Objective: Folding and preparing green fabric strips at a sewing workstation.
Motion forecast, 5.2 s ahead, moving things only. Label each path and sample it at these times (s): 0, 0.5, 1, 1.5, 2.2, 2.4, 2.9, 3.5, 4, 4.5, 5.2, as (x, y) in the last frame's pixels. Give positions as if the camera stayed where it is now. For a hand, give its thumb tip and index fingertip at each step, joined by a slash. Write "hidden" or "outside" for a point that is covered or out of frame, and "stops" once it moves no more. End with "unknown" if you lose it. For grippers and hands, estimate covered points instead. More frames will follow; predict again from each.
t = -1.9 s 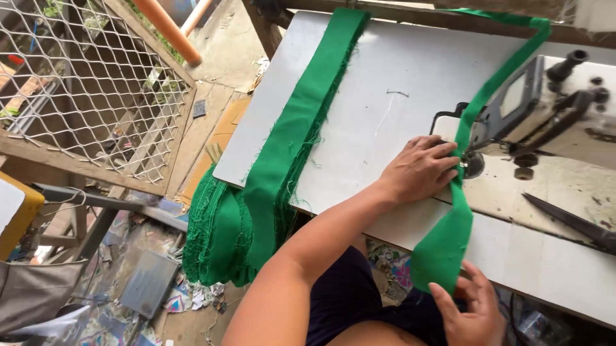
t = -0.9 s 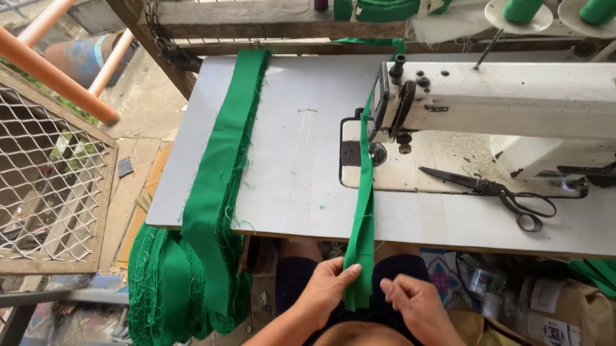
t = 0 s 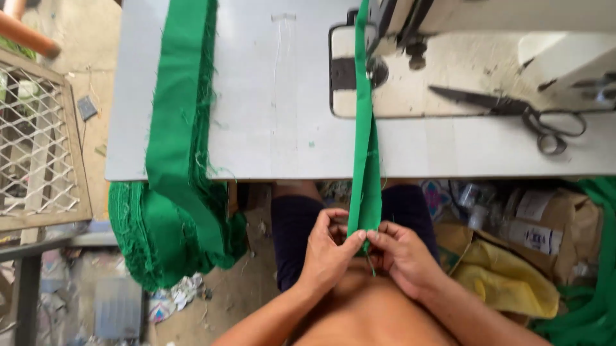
narrow folded green fabric strip: (365, 125) (363, 147) (363, 157) (363, 157) (365, 158) (365, 157) (363, 160) (364, 161) (365, 162) (368, 163) (374, 157)
left hand: (363, 233)/(348, 217) (360, 234)/(349, 231) (356, 242)/(354, 244) (357, 247)/(354, 246) (354, 250)/(352, 249) (352, 248)/(352, 250) (352, 249)/(351, 248) (354, 250)/(356, 248) (356, 253)/(360, 246) (364, 255)/(368, 244) (378, 249)/(376, 244)
right hand: (370, 235)/(369, 237) (360, 237)/(365, 243) (366, 243)/(369, 247) (365, 250)/(366, 255) (368, 248)/(368, 259) (364, 250)/(375, 263) (366, 253)/(375, 264) (366, 255)/(377, 269) (372, 259)/(382, 266) (385, 267)/(385, 268) (382, 245)/(377, 233)

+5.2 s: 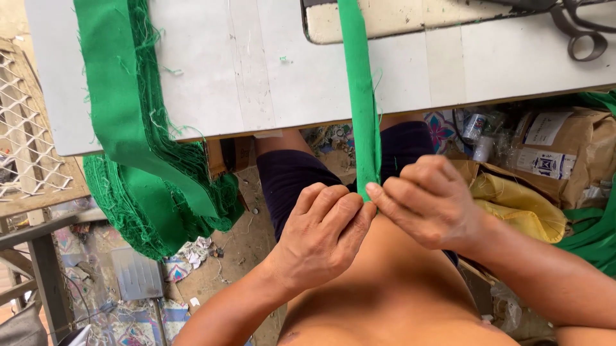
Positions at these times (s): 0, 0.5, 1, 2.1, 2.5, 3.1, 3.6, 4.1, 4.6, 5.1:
narrow folded green fabric strip: (360, 91) (364, 62) (356, 56) (355, 56) (357, 57) (359, 53) (362, 67) stops
left hand: (372, 206)/(369, 200) (357, 111)/(356, 123) (355, 112)/(344, 127) (366, 147)/(370, 150) (368, 142)/(367, 143) (380, 88)/(369, 104) (344, 48)/(354, 48) (348, 51)/(352, 34) (355, 39)/(351, 7) (347, 24)/outside
right hand: (377, 200)/(370, 186) (373, 183)/(374, 192) (368, 202)/(370, 194) (372, 193)/(374, 192) (378, 194)/(375, 194) (369, 190)/(368, 188) (378, 185)/(394, 191) (389, 175)/(400, 193) (374, 177)/(386, 187) (382, 205)/(383, 189)

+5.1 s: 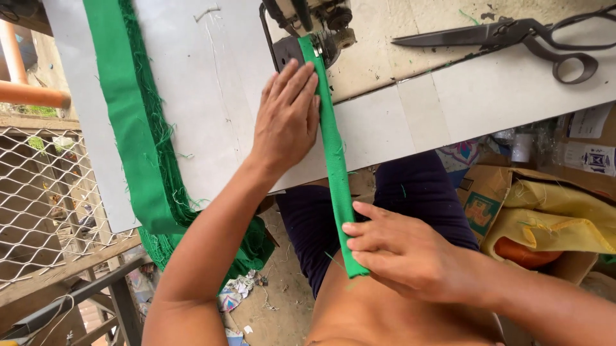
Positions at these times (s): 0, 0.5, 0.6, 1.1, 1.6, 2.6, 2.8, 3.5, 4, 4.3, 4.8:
narrow folded green fabric strip: (331, 139) (330, 136) (333, 133) (336, 135) (337, 136) (331, 135) (332, 138) (331, 138) (327, 124) (330, 127) (329, 134)
left hand: (317, 97)/(316, 72) (330, 153)/(347, 146) (333, 154)/(344, 151) (337, 146)/(334, 148) (349, 149)/(333, 117) (325, 118)/(327, 107) (333, 120)/(322, 86) (335, 126)/(326, 84) (329, 112)/(320, 77) (329, 113)/(320, 93) (335, 129)/(328, 109)
right hand: (362, 272)/(358, 259) (355, 251)/(357, 246) (357, 250)/(359, 245) (358, 248)/(361, 246) (360, 249)/(366, 245) (355, 236)/(372, 243) (355, 244)/(357, 242) (360, 248)/(355, 241) (345, 226)/(347, 221) (353, 219)/(356, 219) (345, 229)/(343, 223)

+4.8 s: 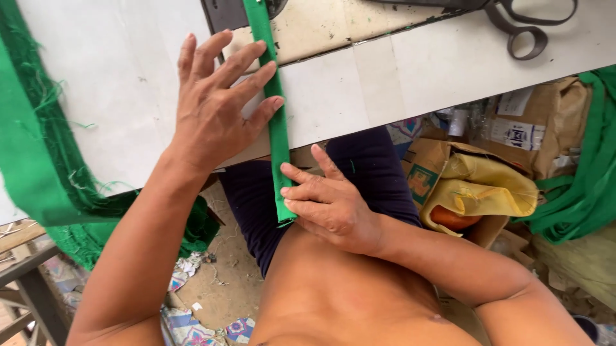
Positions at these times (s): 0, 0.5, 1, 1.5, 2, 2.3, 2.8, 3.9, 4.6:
narrow folded green fabric strip: (274, 101) (266, 73) (265, 47) (253, 57) (189, 26) (201, 3) outside outside outside
left hand: (281, 96)/(274, 69) (276, 52)/(262, 34) (267, 25)/(261, 20) (282, 79)/(258, 66) (280, 83)/(262, 55) (266, 49)/(254, 18) (265, 68)/(259, 55) (258, 45)/(254, 46) (254, 61)/(255, 48)
right hand: (292, 212)/(289, 207) (282, 174)/(281, 168) (281, 136)/(277, 131) (299, 134)/(291, 130) (295, 130)/(282, 126) (270, 96)/(266, 90) (271, 87)/(275, 89) (277, 62)/(273, 29) (271, 90)/(270, 49)

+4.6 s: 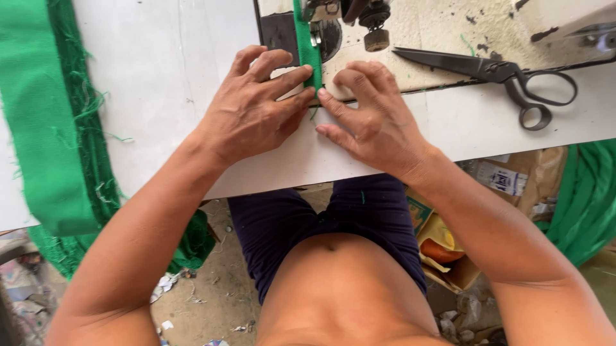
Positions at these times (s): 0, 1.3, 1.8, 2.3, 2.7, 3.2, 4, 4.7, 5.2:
narrow folded green fabric strip: (307, 40) outside stops
wide green fabric strip: hidden hidden (25, 68) (19, 91) outside (262, 84) (285, 107) (333, 128) (346, 163)
left hand: (308, 101)/(312, 90) (161, 45)/(167, 79) (53, 117)/(43, 126) outside/(35, 150) outside unknown
right hand: (316, 127)/(323, 91) (451, 59)/(460, 32) unknown

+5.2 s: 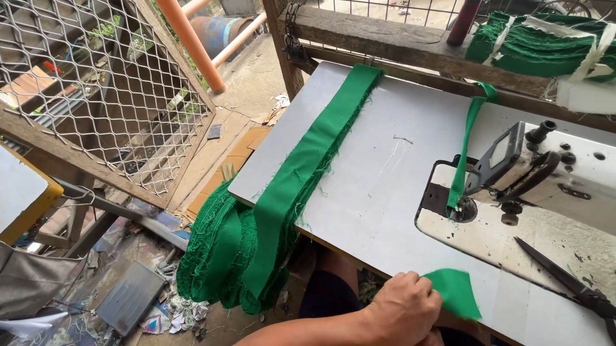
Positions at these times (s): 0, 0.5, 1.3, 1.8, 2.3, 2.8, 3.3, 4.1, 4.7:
wide green fabric strip: (452, 293) (429, 341) (462, 330) (487, 331) outside (505, 324) (494, 328) (489, 291) (500, 299)
left hand: (427, 307)/(423, 307) outside/(453, 336) (463, 307)/(470, 303) (480, 319)/(484, 316) (511, 344)/(513, 339) (513, 319)/(518, 312) (512, 329)/(513, 318) (497, 282)/(503, 283) (478, 321)/(491, 290)

